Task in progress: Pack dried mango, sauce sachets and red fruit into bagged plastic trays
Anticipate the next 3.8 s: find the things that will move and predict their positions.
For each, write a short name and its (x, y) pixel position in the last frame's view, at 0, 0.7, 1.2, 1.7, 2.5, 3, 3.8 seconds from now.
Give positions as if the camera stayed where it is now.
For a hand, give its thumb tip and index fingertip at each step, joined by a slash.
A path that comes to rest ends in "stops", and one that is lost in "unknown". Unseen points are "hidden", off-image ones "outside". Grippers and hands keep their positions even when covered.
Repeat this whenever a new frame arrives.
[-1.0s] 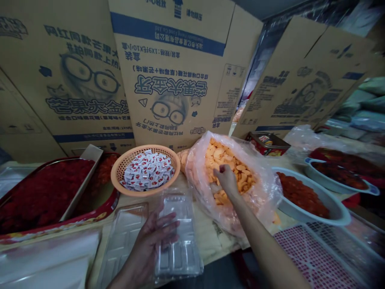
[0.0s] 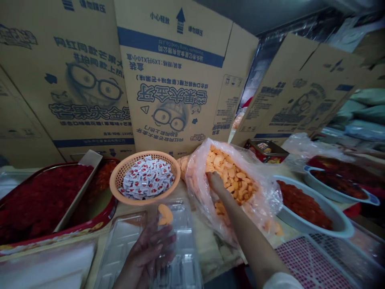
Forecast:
clear plastic compartment tray: (168, 245) (164, 245) (148, 252) (103, 266) (55, 268) (57, 256) (47, 259)
dried mango slice: (165, 214) (160, 216) (156, 214) (111, 228) (63, 232) (59, 228) (42, 233)
dried mango slice: hidden hidden hidden (123, 221) (86, 221) (81, 218) (64, 220)
left hand: (163, 242)/(155, 217) (157, 243)/(150, 218) (149, 246)/(145, 217) (98, 269)/(107, 231) (42, 276)/(55, 238) (49, 268)/(55, 232) (36, 282)/(42, 238)
right hand: (209, 177)/(208, 175) (211, 178)/(209, 178) (205, 188)/(201, 183) (134, 232)/(121, 233) (149, 191)/(141, 183) (135, 181)/(141, 183) (57, 239)/(65, 232)

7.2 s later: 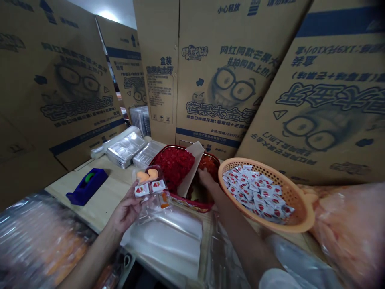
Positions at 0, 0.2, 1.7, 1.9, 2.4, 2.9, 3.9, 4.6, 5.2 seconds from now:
clear plastic compartment tray: (153, 191) (153, 192) (156, 193) (155, 192) (156, 192) (150, 195) (137, 191) (151, 191) (157, 191)
dried mango slice: (143, 177) (144, 176) (149, 181) (148, 180) (149, 181) (140, 180) (127, 178) (143, 177) (148, 178)
dried mango slice: (153, 173) (154, 174) (158, 178) (158, 177) (158, 178) (150, 178) (138, 175) (153, 174) (158, 176)
white and red sauce sachet: (142, 190) (143, 190) (149, 192) (149, 192) (148, 192) (140, 193) (127, 191) (142, 189) (148, 191)
white and red sauce sachet: (158, 185) (159, 185) (163, 186) (164, 187) (160, 188) (156, 189) (144, 185) (158, 185) (164, 187)
orange-red candied fruit pieces: (164, 201) (166, 201) hidden hidden hidden (162, 203) (151, 198) (164, 200) (170, 202)
orange-red candied fruit pieces: hidden hidden hidden (151, 211) (152, 209) (141, 209) (129, 207) (144, 206) (148, 208)
left hand: (142, 201)/(139, 178) (142, 201)/(140, 179) (150, 195)/(149, 181) (150, 195)/(149, 181) (149, 195)/(149, 182) (139, 197)/(138, 183) (125, 196)/(124, 181) (140, 194)/(140, 179) (147, 196)/(145, 180)
right hand: (199, 177)/(196, 171) (200, 182)/(197, 181) (150, 203)/(151, 205) (147, 202)/(148, 206) (150, 197)/(150, 198) (187, 184)/(187, 185) (164, 184)/(163, 184) unknown

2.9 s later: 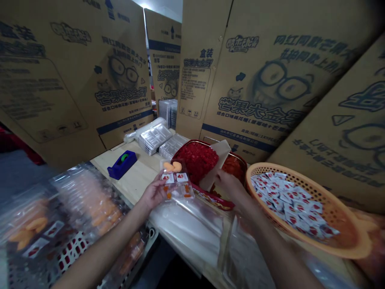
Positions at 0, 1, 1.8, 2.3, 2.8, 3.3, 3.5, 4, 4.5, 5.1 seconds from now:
clear plastic compartment tray: (176, 181) (164, 176) (177, 179) (183, 180) (190, 189) (194, 195) (196, 195) (198, 200) (198, 203) (203, 206)
dried mango slice: (168, 167) (157, 163) (171, 165) (176, 166) (184, 173) (188, 179) (190, 179) (193, 182) (192, 185) (197, 187)
dried mango slice: (177, 166) (166, 161) (180, 163) (185, 166) (195, 173) (198, 178) (200, 179) (204, 183) (203, 186) (208, 188)
white and red sauce sachet: (168, 178) (157, 174) (170, 175) (175, 178) (183, 185) (186, 192) (188, 192) (190, 195) (190, 199) (194, 202)
white and red sauce sachet: (182, 177) (171, 172) (184, 174) (189, 177) (199, 186) (203, 192) (205, 193) (208, 197) (207, 200) (212, 204)
orange-red candied fruit pieces: (187, 191) (176, 185) (189, 189) (194, 192) (203, 205) (208, 212) (208, 215) (214, 220) (213, 224) (218, 227)
orange-red candied fruit pieces: (168, 193) (157, 188) (170, 191) (174, 193) (182, 203) (185, 210) (186, 211) (189, 215) (187, 218) (192, 221)
dark red fruit piece: hidden hidden hidden hidden (191, 206) (194, 214) (196, 216) (199, 221) (197, 225) (202, 228)
clear plastic tray lid: (253, 259) (253, 259) (253, 259) (253, 259) (253, 259) (253, 259) (253, 259) (253, 259) (248, 259) (255, 248)
left hand: (167, 182)/(166, 169) (155, 178)/(154, 165) (168, 179)/(168, 166) (174, 182)/(172, 168) (182, 191)/(181, 174) (185, 197)/(184, 179) (187, 198)/(185, 179) (189, 202)/(188, 184) (189, 204)/(188, 187) (194, 205)/(193, 188)
right hand: (213, 179)/(212, 180) (187, 175)/(185, 175) unknown

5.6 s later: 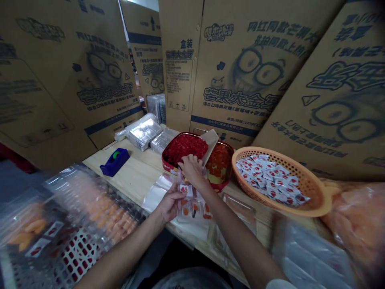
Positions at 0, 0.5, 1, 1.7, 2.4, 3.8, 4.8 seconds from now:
clear plastic compartment tray: (194, 195) (205, 201) (242, 215) (246, 217) (246, 216) (248, 220) (270, 201)
dried mango slice: (193, 174) (201, 175) (244, 183) (250, 188) (250, 187) (252, 189) (283, 177)
dried mango slice: (203, 175) (213, 177) (257, 191) (265, 196) (265, 196) (267, 198) (298, 190)
white and red sauce sachet: (186, 190) (196, 193) (234, 196) (238, 200) (238, 200) (240, 202) (264, 186)
white and red sauce sachet: (207, 193) (215, 199) (256, 212) (260, 217) (260, 218) (262, 220) (287, 211)
orange-red candied fruit pieces: (207, 212) (219, 226) (255, 240) (256, 244) (256, 244) (257, 247) (276, 235)
orange-red candied fruit pieces: (185, 209) (191, 215) (224, 214) (227, 216) (227, 216) (228, 218) (246, 202)
dark red fruit piece: (194, 213) (201, 223) (235, 229) (237, 231) (236, 232) (238, 233) (255, 217)
clear plastic tray lid: (195, 193) (205, 201) (242, 215) (246, 217) (246, 217) (248, 220) (272, 202)
clear plastic packaging bag: (168, 202) (168, 202) (168, 202) (168, 202) (168, 202) (183, 204) (188, 183)
left hand: (187, 194)/(183, 177) (193, 187)/(197, 177) (194, 201)/(194, 199) (194, 200)/(197, 191) (192, 200)/(197, 196) (196, 187)/(195, 186) (203, 171)/(196, 174)
right hand: (179, 164)/(183, 162) (216, 191)/(215, 187) (257, 204)/(253, 198) (262, 210)/(258, 204) (262, 209)/(259, 204) (266, 210)/(263, 204) (295, 202)/(289, 195)

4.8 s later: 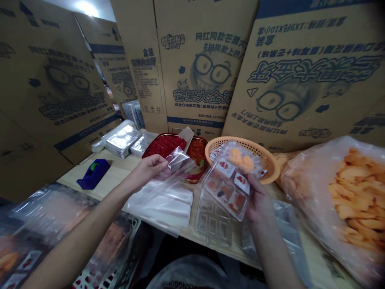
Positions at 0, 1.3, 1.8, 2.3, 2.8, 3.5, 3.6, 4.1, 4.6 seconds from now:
clear plastic compartment tray: (230, 178) (217, 159) (219, 159) (214, 161) (210, 168) (206, 172) (205, 173) (200, 172) (192, 183)
dried mango slice: (236, 157) (234, 147) (235, 148) (230, 151) (219, 154) (215, 156) (215, 156) (203, 151) (193, 160)
dried mango slice: (247, 164) (243, 154) (244, 156) (239, 159) (230, 158) (225, 162) (226, 162) (214, 154) (205, 163)
white and red sauce sachet: (225, 167) (217, 151) (218, 151) (212, 154) (202, 161) (200, 166) (200, 167) (192, 165) (184, 177)
white and red sauce sachet: (242, 182) (226, 165) (227, 165) (221, 170) (216, 174) (214, 178) (214, 179) (208, 172) (200, 183)
orange-red candied fruit pieces: (236, 204) (211, 177) (212, 175) (210, 182) (207, 189) (205, 195) (205, 195) (203, 192) (200, 204)
orange-red candied fruit pieces: (213, 183) (201, 161) (201, 159) (197, 164) (191, 173) (189, 180) (189, 180) (184, 187) (177, 196)
dark red fruit piece: (221, 193) (204, 172) (205, 172) hidden hidden (195, 189) (195, 190) (192, 196) (188, 203)
clear plastic tray lid: (230, 178) (217, 159) (219, 159) (214, 161) (210, 168) (206, 172) (205, 173) (200, 172) (192, 183)
clear plastic packaging bag: (165, 178) (194, 210) (196, 211) (187, 208) (186, 211) (177, 217) (177, 218) (176, 213) (179, 211)
left hand: (170, 163)/(167, 167) (194, 207)/(187, 201) (194, 209)/(186, 204) (188, 200)/(182, 199) (186, 192)/(184, 195) (178, 187)/(176, 192) (180, 188)/(179, 193) (181, 180)/(185, 182) (182, 172)/(183, 174)
right hand: (245, 174)/(242, 169) (233, 162)/(235, 158) (233, 163)/(236, 159) (228, 166)/(232, 161) (222, 169)/(225, 164) (218, 173)/(221, 166) (217, 174)/(220, 167) (210, 165)/(211, 160) (204, 172)/(203, 166)

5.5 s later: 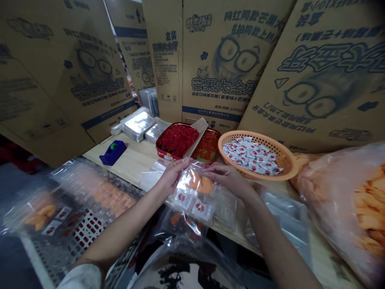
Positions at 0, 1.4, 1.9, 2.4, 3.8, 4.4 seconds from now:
clear plastic compartment tray: (191, 205) (47, 223) (34, 224) hidden hidden hidden
dried mango slice: (194, 180) (36, 224) hidden hidden hidden hidden
dried mango slice: (206, 185) (49, 215) hidden hidden hidden hidden
clear plastic tray lid: (191, 205) (47, 223) (34, 224) hidden hidden hidden
clear plastic packaging bag: (186, 210) (40, 220) (28, 221) hidden hidden hidden
clear plastic compartment tray: (283, 229) (283, 229) (283, 229) (270, 228) (268, 224) (270, 224)
left hand: (190, 161)/(193, 161) (17, 218)/(21, 217) unknown

